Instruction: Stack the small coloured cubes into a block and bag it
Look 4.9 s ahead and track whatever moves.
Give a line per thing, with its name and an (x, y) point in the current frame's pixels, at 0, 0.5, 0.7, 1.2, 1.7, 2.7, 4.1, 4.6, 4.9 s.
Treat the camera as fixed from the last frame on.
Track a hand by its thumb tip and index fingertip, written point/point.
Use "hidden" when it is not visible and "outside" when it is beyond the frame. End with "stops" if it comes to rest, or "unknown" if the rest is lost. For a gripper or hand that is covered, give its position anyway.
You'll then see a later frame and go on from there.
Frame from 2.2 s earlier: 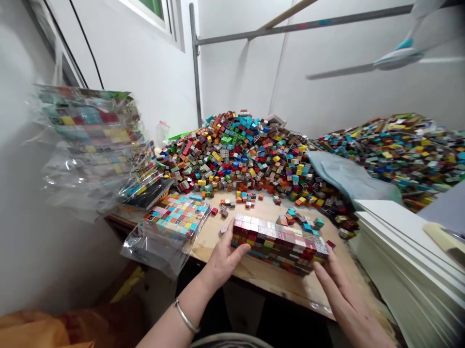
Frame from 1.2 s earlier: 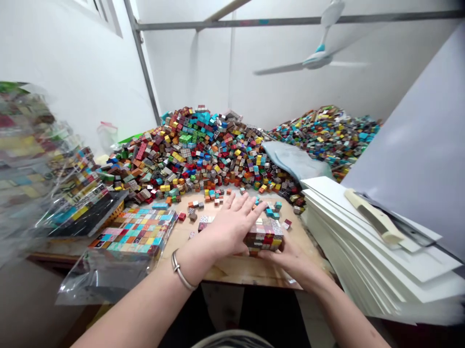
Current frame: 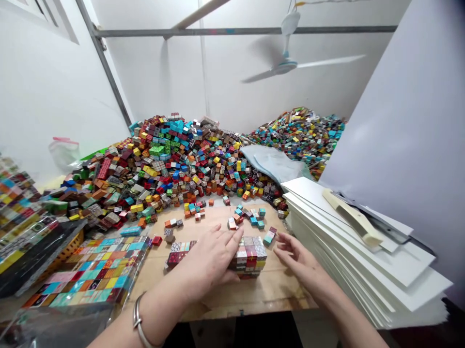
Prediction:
strip of maroon, white and teal cubes: (270, 237) (271, 232) (271, 234) (207, 227) (187, 244) (196, 246) hidden hidden hidden
short row of orange and white cubes: (173, 223) (173, 223) (173, 223) (173, 223) (173, 223) (171, 223) (177, 253) hidden hidden
left hand: (240, 280)/(246, 228) (239, 280)/(244, 229) (245, 275)/(242, 222) (158, 262)/(155, 238) (171, 277)/(167, 247) (161, 280)/(167, 266) (168, 271)/(164, 241) (179, 263)/(185, 239) (180, 264)/(189, 243)
right hand: (274, 244)/(274, 233) (271, 235)/(269, 230) (269, 235)/(269, 234) (204, 230)/(198, 223) (183, 248)/(178, 234) (175, 228)/(167, 222) (190, 256)/(185, 252) (197, 256)/(189, 234) (193, 255)/(187, 238)

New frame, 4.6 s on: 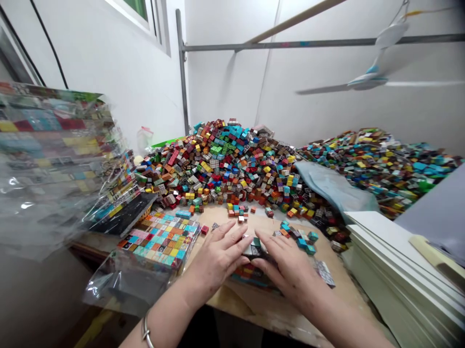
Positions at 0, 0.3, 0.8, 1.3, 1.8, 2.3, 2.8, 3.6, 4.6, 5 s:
cluster of grey and salmon cubes: hidden hidden (290, 237) (280, 242) (287, 242) (310, 238) (312, 237) (266, 247) (271, 248) (271, 248)
left hand: (245, 258)/(252, 237) (246, 259)/(256, 243) (246, 256)/(260, 244) (243, 262)/(255, 244) (246, 260)/(256, 245) (246, 263)/(257, 246) (243, 262)/(256, 246) (258, 266)/(261, 230) (252, 262)/(266, 241) (262, 261)/(272, 241)
right hand: (259, 258)/(252, 234) (256, 255)/(249, 237) (304, 239)/(293, 221) (278, 235)/(277, 224) (288, 244)/(279, 233) (312, 241)/(305, 233) (318, 245)/(307, 228) (283, 258)/(277, 240) unknown

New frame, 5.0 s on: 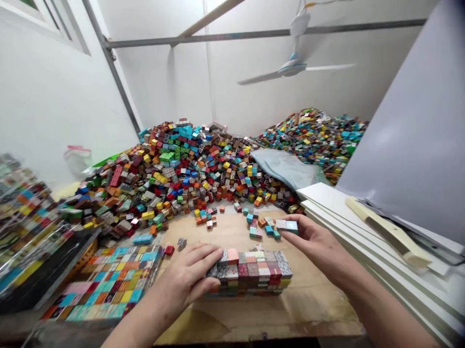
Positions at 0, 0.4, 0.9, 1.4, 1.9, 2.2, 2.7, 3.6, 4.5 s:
row of grey and turquoise cubes: (286, 225) (231, 273) (228, 268) stops
row of pale beige cubes: hidden hidden hidden hidden (268, 220) (269, 206) (249, 261) stops
pair of turquoise cubes: hidden hidden hidden (270, 230) (270, 230) (270, 230) (270, 230) (275, 225) (242, 248)
right hand: (281, 230)/(276, 222) (234, 279)/(231, 266) (231, 269)/(230, 264) (276, 217)/(274, 219) (261, 212)/(264, 212) (269, 206)/(265, 197) (251, 268)/(241, 264) (274, 226)/(269, 223) (247, 248)/(244, 257)

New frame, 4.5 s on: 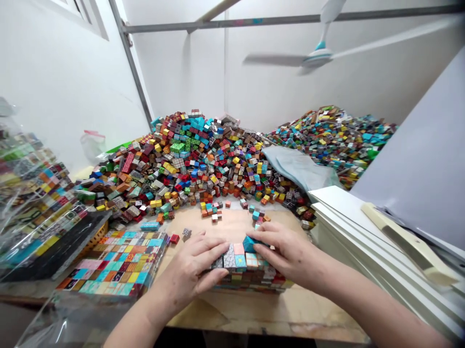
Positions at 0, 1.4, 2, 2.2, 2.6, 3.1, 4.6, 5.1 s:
left hand: (223, 267)/(230, 246) (224, 276)/(220, 229) (209, 269)/(215, 246) (209, 274)/(191, 237) (205, 284)/(186, 248) (195, 272)/(186, 244) (257, 276)/(258, 251) (255, 275)/(258, 251)
right hand: (255, 244)/(251, 253) (242, 272)/(243, 229) (236, 268)/(221, 248) (238, 271)/(232, 236) (259, 286)/(257, 245) (261, 279)/(263, 243) (273, 234)/(271, 227) (272, 225)/(271, 223)

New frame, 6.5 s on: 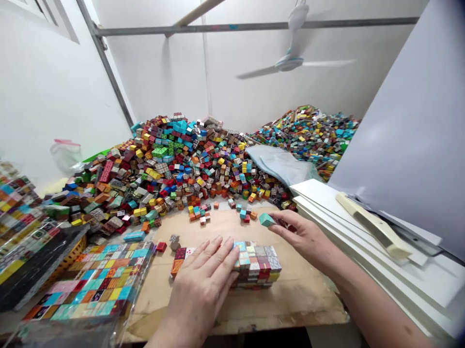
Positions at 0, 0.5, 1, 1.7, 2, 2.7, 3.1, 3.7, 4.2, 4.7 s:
row of mint and maroon cubes: (270, 221) (257, 249) (261, 246) (261, 246) (261, 246) (261, 246) (261, 246) hidden hidden hidden
row of teal and dark cubes: hidden hidden (247, 208) (244, 209) (251, 199) (267, 249) (262, 262) (265, 263) (267, 261) (271, 261)
left hand: (233, 269)/(242, 250) (234, 270)/(241, 250) (233, 267)/(240, 248) (233, 265)/(239, 248) (233, 265)/(240, 248) (233, 268)/(240, 250) (233, 269)/(240, 249) (263, 271)/(263, 247) (269, 280)/(261, 231) (269, 273)/(271, 245)
right hand: (270, 227)/(262, 217) (260, 255)/(247, 243) (247, 208)/(246, 206) (241, 210)/(242, 208) (251, 201)/(249, 200) (286, 261)/(267, 247) (268, 248)/(264, 259) (277, 258)/(260, 250) (282, 265)/(268, 246) (282, 262)/(287, 258)

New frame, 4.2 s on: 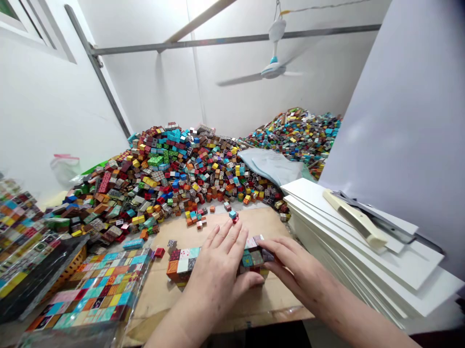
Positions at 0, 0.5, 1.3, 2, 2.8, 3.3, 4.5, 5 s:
left hand: (258, 274)/(248, 229) (258, 268)/(259, 242) (254, 268)/(263, 244) (248, 269)/(250, 231) (241, 264)/(249, 228) (258, 275)/(259, 236) (249, 268)/(256, 240) (235, 271)/(231, 234)
right hand: (269, 260)/(255, 243) (268, 257)/(273, 253) (274, 254)/(274, 247) (255, 265)/(243, 257) (256, 264)/(255, 226) (256, 264)/(254, 231) unknown

